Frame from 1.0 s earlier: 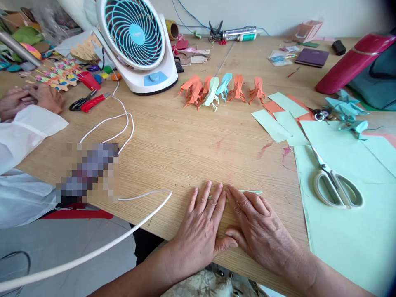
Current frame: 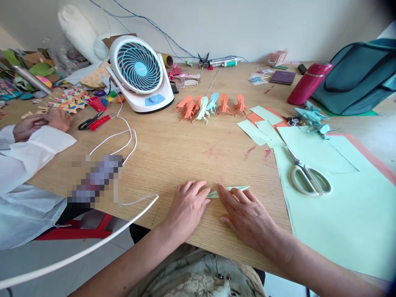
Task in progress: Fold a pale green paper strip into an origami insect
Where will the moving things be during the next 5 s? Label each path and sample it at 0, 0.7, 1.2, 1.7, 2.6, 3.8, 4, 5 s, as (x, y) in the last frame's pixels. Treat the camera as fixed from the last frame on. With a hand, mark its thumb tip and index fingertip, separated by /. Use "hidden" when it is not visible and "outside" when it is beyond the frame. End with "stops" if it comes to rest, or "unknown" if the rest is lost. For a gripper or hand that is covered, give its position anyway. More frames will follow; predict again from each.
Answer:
folded pale green origami piece: (215, 194) (229, 183) (233, 160) (219, 161) (218, 168) (222, 173) (222, 174) (203, 147)
left hand: (207, 200)/(212, 192) (221, 193)/(218, 195) (241, 173)/(231, 166) (225, 160)/(215, 164) (225, 172)/(218, 174) (226, 176)/(217, 172) (226, 178)/(222, 176) (207, 146)/(202, 149)
right hand: (222, 214)/(217, 196) (246, 180)/(252, 155) (232, 163)/(236, 175) (221, 160)/(225, 169) (228, 159)/(228, 159) (232, 162)/(233, 166) (231, 163)/(232, 167) (296, 174)/(313, 178)

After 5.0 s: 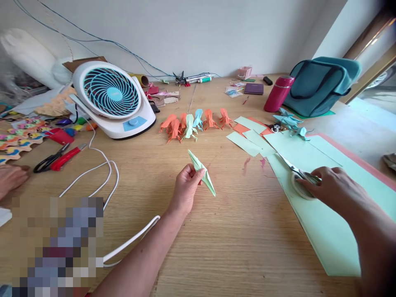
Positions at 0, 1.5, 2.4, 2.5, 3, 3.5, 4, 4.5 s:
folded pale green origami piece: (202, 172) (193, 167) (194, 169) (193, 169) (193, 169) (193, 169) (193, 169) (196, 170)
white-handled scissors: (298, 172) hidden (233, 219) (233, 220) (232, 218) stops
left hand: (207, 170)/(201, 172) (198, 164)/(193, 169) (196, 163)/(192, 171) (197, 163)/(192, 171) (198, 164)/(193, 171) (197, 164)/(192, 171) (198, 164)/(193, 172) (201, 167)/(196, 173)

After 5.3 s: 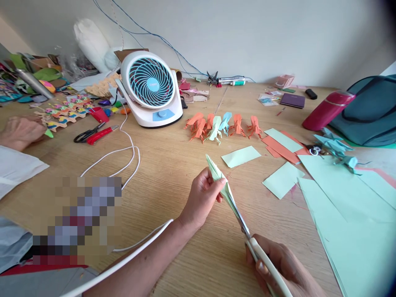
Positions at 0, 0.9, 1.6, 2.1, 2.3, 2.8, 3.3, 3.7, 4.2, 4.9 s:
right hand: (254, 258)/(255, 277) (245, 260)/(260, 276) (243, 257)/(261, 277) (244, 257)/(260, 276) (243, 259)/(258, 277) (245, 255)/(257, 274) (243, 254)/(256, 273) (246, 254)/(258, 272) (247, 263)/(263, 281) (247, 254)/(261, 275)

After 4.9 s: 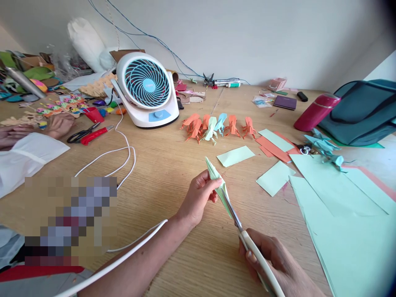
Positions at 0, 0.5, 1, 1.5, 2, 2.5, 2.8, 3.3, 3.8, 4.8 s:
folded pale green origami piece: (218, 183) (218, 183) (218, 183) (218, 183) (218, 183) (213, 173) (209, 170) (222, 185) (237, 200) (241, 206)
white-handled scissors: (243, 234) (243, 234) (243, 234) (243, 233) (243, 233) (247, 233) (266, 230) (293, 192) (302, 197) (302, 197)
left hand: (224, 180)/(219, 185) (224, 180)/(220, 185) (225, 181)/(221, 185) (225, 180)/(220, 185) (224, 180)/(220, 185) (218, 169)/(215, 174) (214, 167)/(210, 171) (228, 182)/(221, 186) (247, 204)/(238, 208) (254, 213)/(240, 212)
right hand: (239, 248)/(254, 268) (238, 246)/(254, 267) (238, 246)/(255, 267) (236, 249)/(255, 267) (235, 248)/(254, 266) (242, 253)/(258, 266) (263, 244)/(269, 252) (294, 202)/(298, 198) (234, 222)/(243, 229) (244, 217)/(247, 231)

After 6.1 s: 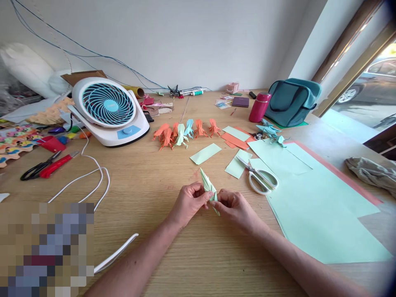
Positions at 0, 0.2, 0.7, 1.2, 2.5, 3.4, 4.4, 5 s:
folded pale green origami piece: (210, 191) (211, 191) (213, 192) (210, 192) (212, 190) (194, 177) (212, 209) (216, 212)
left hand: (215, 193)/(210, 198) (218, 194)/(213, 198) (220, 197)/(208, 202) (217, 193)/(210, 196) (215, 194)/(211, 200) (205, 181)/(200, 186) (209, 229)/(218, 218) (209, 228)/(216, 218)
right hand: (210, 202)/(222, 212) (213, 202)/(220, 213) (214, 202)/(225, 211) (211, 206)/(220, 214) (209, 205)/(222, 216) (210, 215)/(219, 224) (213, 205)/(215, 202) (230, 203)/(232, 206)

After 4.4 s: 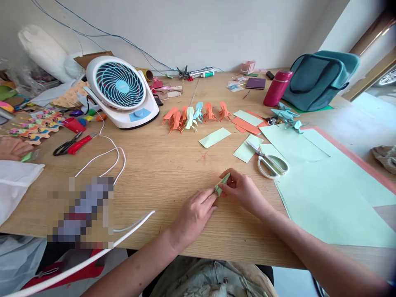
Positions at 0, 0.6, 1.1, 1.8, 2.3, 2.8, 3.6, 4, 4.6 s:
left hand: (214, 205)/(223, 196) (214, 204)/(221, 196) (219, 198)/(222, 196) (217, 197)/(222, 198) (218, 195)/(222, 197) (219, 197)/(221, 198) (217, 200)/(223, 196) (217, 200)/(222, 197) (213, 201)/(221, 195)
right hand: (219, 185)/(221, 182) (236, 185)/(238, 187) (241, 185)/(243, 188) (243, 187)/(243, 190) (243, 189)/(243, 192) (243, 190)/(243, 194) (232, 193)/(237, 197) (229, 193)/(232, 197) (228, 191)/(227, 197)

